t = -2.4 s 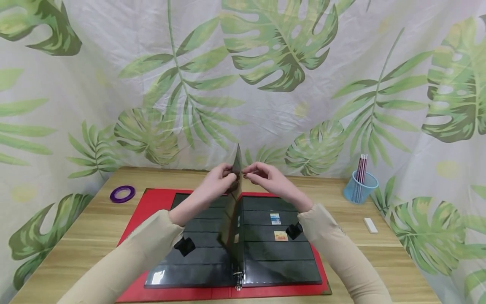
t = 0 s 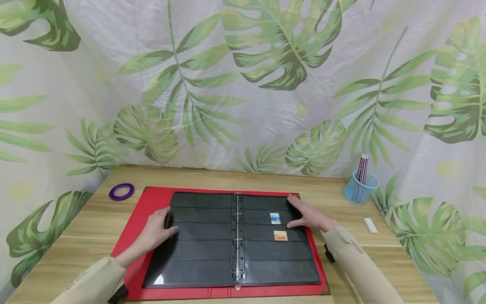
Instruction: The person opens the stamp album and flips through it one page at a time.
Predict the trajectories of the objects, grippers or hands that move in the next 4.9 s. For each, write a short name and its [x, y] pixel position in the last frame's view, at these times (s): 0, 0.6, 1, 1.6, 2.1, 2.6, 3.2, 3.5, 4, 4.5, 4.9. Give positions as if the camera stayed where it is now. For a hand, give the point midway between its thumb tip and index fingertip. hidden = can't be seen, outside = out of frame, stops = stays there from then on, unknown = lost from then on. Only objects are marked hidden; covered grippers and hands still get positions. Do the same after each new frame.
black album page with blue and orange stamps: [277, 239] [277, 239] [277, 239] [278, 237] [278, 238] [279, 233] [275, 221] [270, 216] [263, 215] [256, 213] [248, 213]
left hand: [168, 216] [182, 228] unknown
right hand: [278, 210] [278, 209] [278, 210] [277, 212] [281, 206] [289, 201] [283, 177] [276, 168] [264, 163] [249, 162] [240, 163]

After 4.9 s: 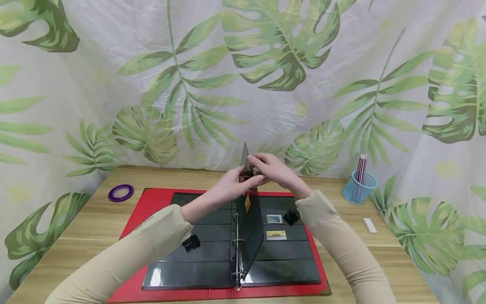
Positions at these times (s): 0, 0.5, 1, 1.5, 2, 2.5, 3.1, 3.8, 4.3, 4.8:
black album page with blue and orange stamps: [248, 214] [222, 216] [201, 219] [194, 226] [192, 233] [193, 237] stops
left hand: [250, 174] [217, 169] [186, 178] [170, 190] [162, 202] [165, 212] [175, 223] [179, 228] [179, 228] unknown
right hand: [240, 164] [244, 178] [263, 207] unknown

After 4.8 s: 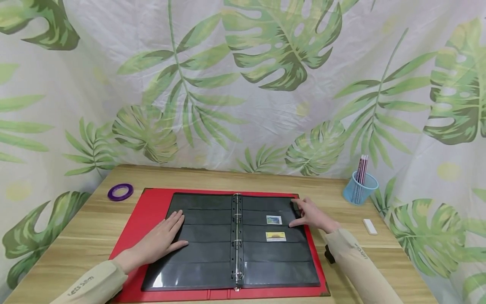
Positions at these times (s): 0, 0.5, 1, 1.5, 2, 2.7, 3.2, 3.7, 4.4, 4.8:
black album page with green and yellow stamps: [276, 240] [277, 238] [278, 230] [272, 222] [264, 218] [249, 216] [225, 216] [212, 218] [195, 226] [192, 233]
right hand: [281, 211] [286, 208] [285, 187] [276, 167] [263, 160] [238, 159] [246, 170] [261, 207] unknown

